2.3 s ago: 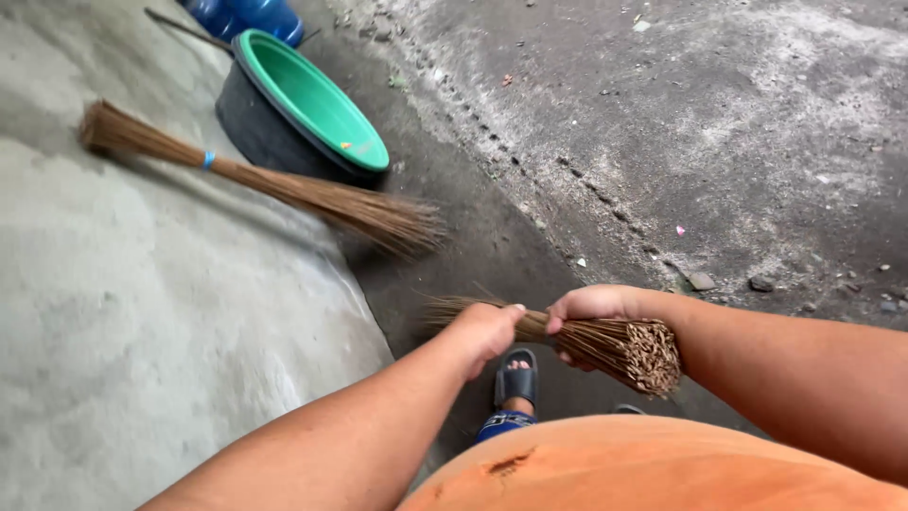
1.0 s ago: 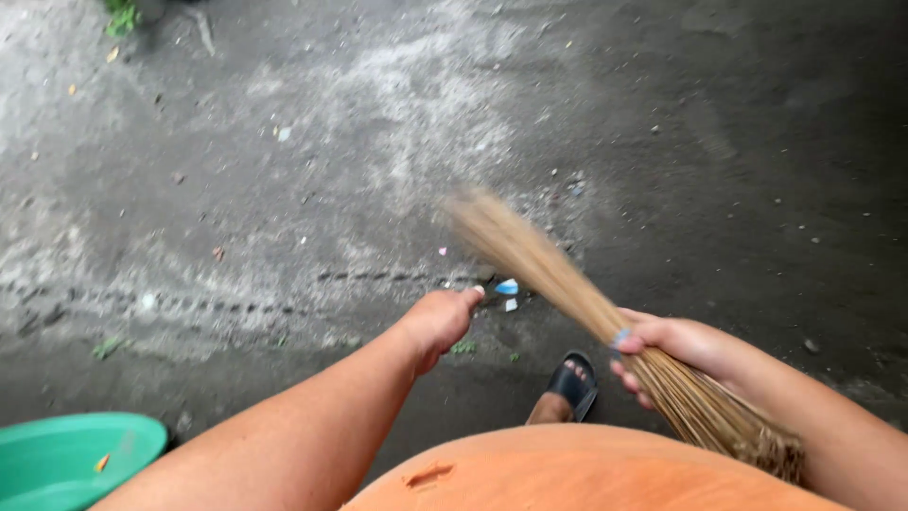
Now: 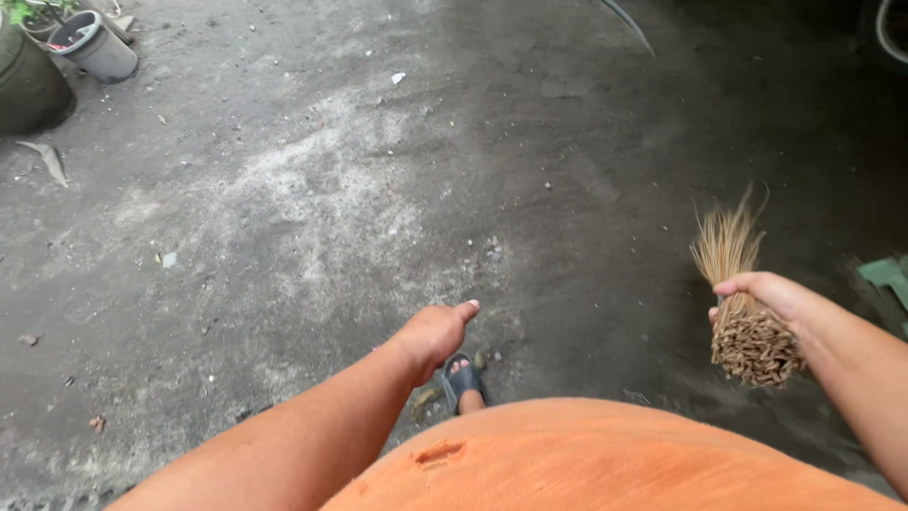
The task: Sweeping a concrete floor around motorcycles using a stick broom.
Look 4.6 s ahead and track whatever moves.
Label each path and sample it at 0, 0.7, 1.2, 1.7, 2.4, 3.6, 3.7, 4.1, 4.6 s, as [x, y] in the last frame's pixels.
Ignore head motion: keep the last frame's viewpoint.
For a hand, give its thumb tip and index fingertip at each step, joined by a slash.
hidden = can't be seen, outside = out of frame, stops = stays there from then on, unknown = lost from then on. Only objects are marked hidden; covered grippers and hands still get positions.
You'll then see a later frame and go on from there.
stick broom with blue band: [738, 291] [591, 216] [593, 196] [724, 117] [675, 73] [412, 28] [407, 10] outside outside
left hand: [473, 302]/[462, 320] [461, 174]/[457, 195] [490, 128]/[476, 153] [562, 76]/[549, 110] [569, 38]/[554, 74] [404, 14]/[415, 43] [398, 6]/[389, 29] outside outside
right hand: [717, 289]/[712, 308] [601, 212]/[596, 219] [575, 187]/[576, 201] [730, 118]/[721, 124] [685, 62]/[667, 81] [411, 20]/[412, 39] outside/[401, 7] outside outside

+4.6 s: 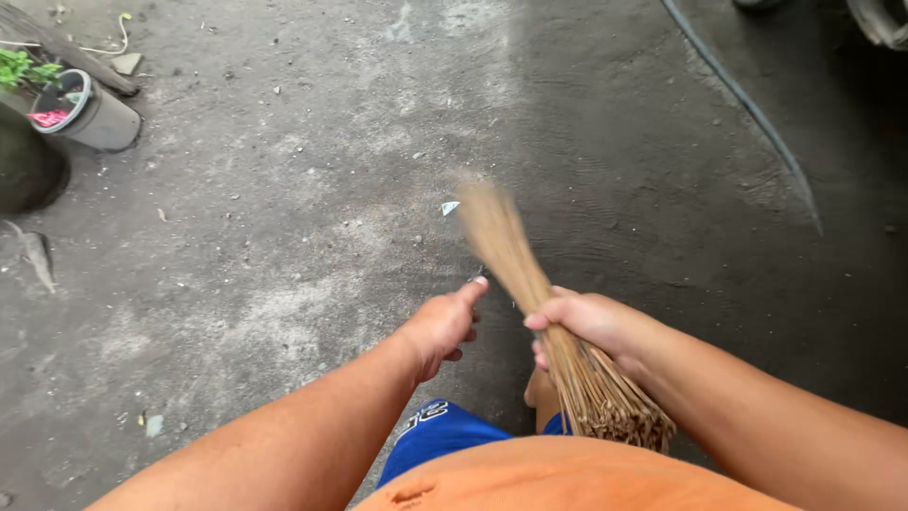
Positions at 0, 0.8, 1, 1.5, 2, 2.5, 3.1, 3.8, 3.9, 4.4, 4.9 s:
stick broom with blue band: [539, 305] [455, 447] [388, 366] [520, 464] [422, 444] outside [807, 492] [719, 291] [769, 292] [803, 289] [794, 187]
left hand: [480, 280]/[478, 305] [370, 384]/[386, 398] [370, 398]/[380, 416] [364, 410]/[374, 405] [411, 405]/[407, 409] [479, 406]/[471, 398] [736, 352]/[680, 347] [783, 241]/[714, 252] [805, 220]/[743, 232] [725, 117]/[677, 152] [725, 54]/[679, 85]
right hand: [530, 322]/[525, 309] [451, 436]/[450, 456] [375, 387]/[385, 352] [495, 475]/[512, 446] [415, 495]/[419, 431] outside outside/[796, 493] [740, 315]/[717, 316] [778, 315]/[750, 310] [780, 276]/[760, 296] [800, 197]/[795, 206]

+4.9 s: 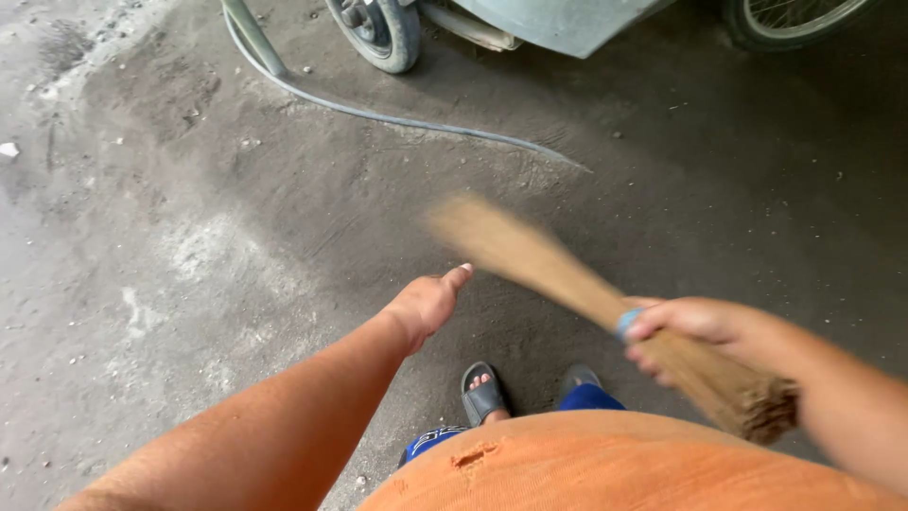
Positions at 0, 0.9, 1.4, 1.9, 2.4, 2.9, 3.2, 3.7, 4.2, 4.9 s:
stick broom with blue band: [610, 309] [683, 203] [529, 156] [498, 94] [415, 79] [299, 106] [378, 102] [375, 87] [177, 63] [221, 153]
left hand: [467, 268]/[450, 286] [572, 153]/[546, 190] [509, 120]/[493, 161] [364, 65]/[366, 122] [329, 56]/[332, 99] [294, 107]/[297, 151] [292, 100]/[298, 141] [188, 64]/[208, 100] [123, 39]/[159, 75] [117, 105]/[158, 136]
right hand: [628, 330]/[622, 315] [688, 222]/[672, 221] [536, 166]/[536, 180] [487, 97]/[491, 110] [410, 80]/[424, 87] [310, 111]/[313, 125] [380, 106]/[384, 115] [360, 87]/[365, 104] [162, 72]/[195, 75] [213, 160]/[236, 163]

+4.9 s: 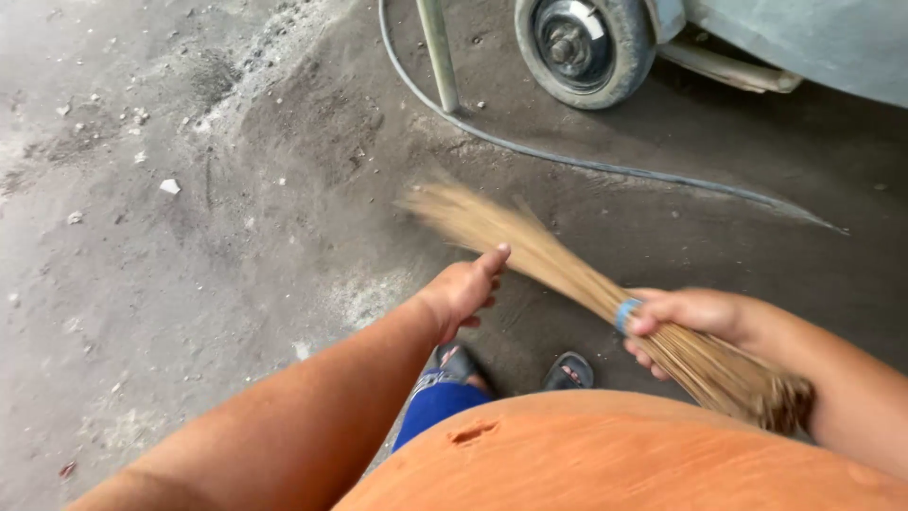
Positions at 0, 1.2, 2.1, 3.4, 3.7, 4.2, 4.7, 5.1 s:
stick broom with blue band: [607, 301] [491, 388] [436, 165] [216, 102] [144, 105] [164, 69] outside outside
left hand: [503, 249]/[503, 267] [261, 371]/[301, 356] [331, 119]/[350, 159] [133, 55]/[178, 88] [127, 54]/[171, 87] [89, 18]/[139, 53] outside outside
right hand: [628, 324]/[608, 306] [482, 370]/[477, 385] [422, 151]/[415, 165] [213, 119]/[217, 127] [137, 91]/[139, 103] [167, 50]/[153, 55] [205, 8]/[205, 18] outside

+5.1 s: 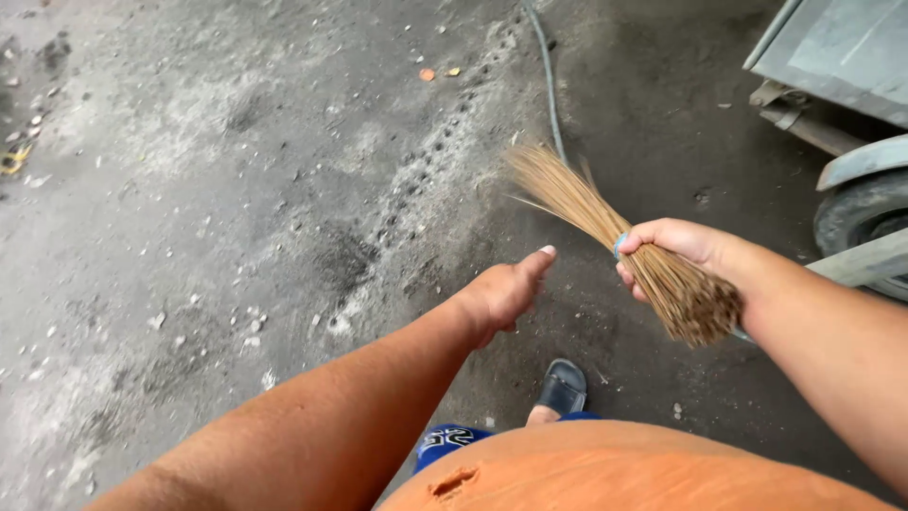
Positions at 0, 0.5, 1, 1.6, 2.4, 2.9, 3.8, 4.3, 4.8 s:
stick broom with blue band: [621, 244] [602, 275] [523, 178] [588, 130] [617, 24] outside outside outside outside
left hand: [550, 252]/[540, 288] [515, 185]/[520, 214] [461, 77]/[470, 125] outside/[486, 34] outside outside outside outside outside
right hand: [624, 250]/[622, 267] [574, 262]/[574, 281] [516, 179]/[511, 186] [589, 118]/[578, 137] [608, 22]/[603, 39] outside outside outside outside

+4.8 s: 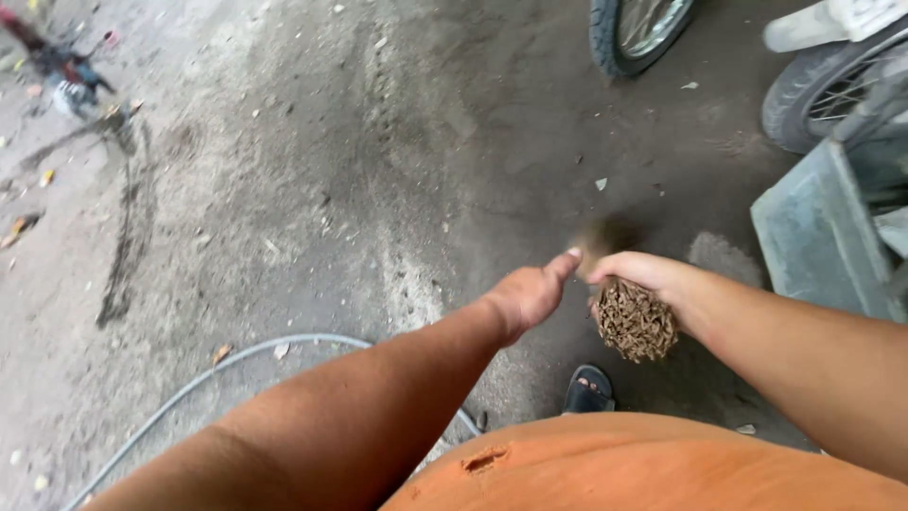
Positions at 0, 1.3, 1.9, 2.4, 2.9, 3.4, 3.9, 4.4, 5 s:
stick broom with blue band: [624, 295] [634, 77] [665, 92] [688, 49] [556, 100] [590, 183] [591, 66] [643, 8] [612, 76]
left hand: [571, 248]/[552, 280] outside/[549, 30] outside outside outside outside outside outside outside
right hand: [592, 280]/[593, 304] [627, 84]/[623, 106] [655, 106]/[677, 114] [663, 50]/[676, 64] [527, 98]/[547, 121] [586, 192]/[572, 188] [590, 74]/[572, 82] [644, 9]/[628, 24] [618, 74]/[600, 84]

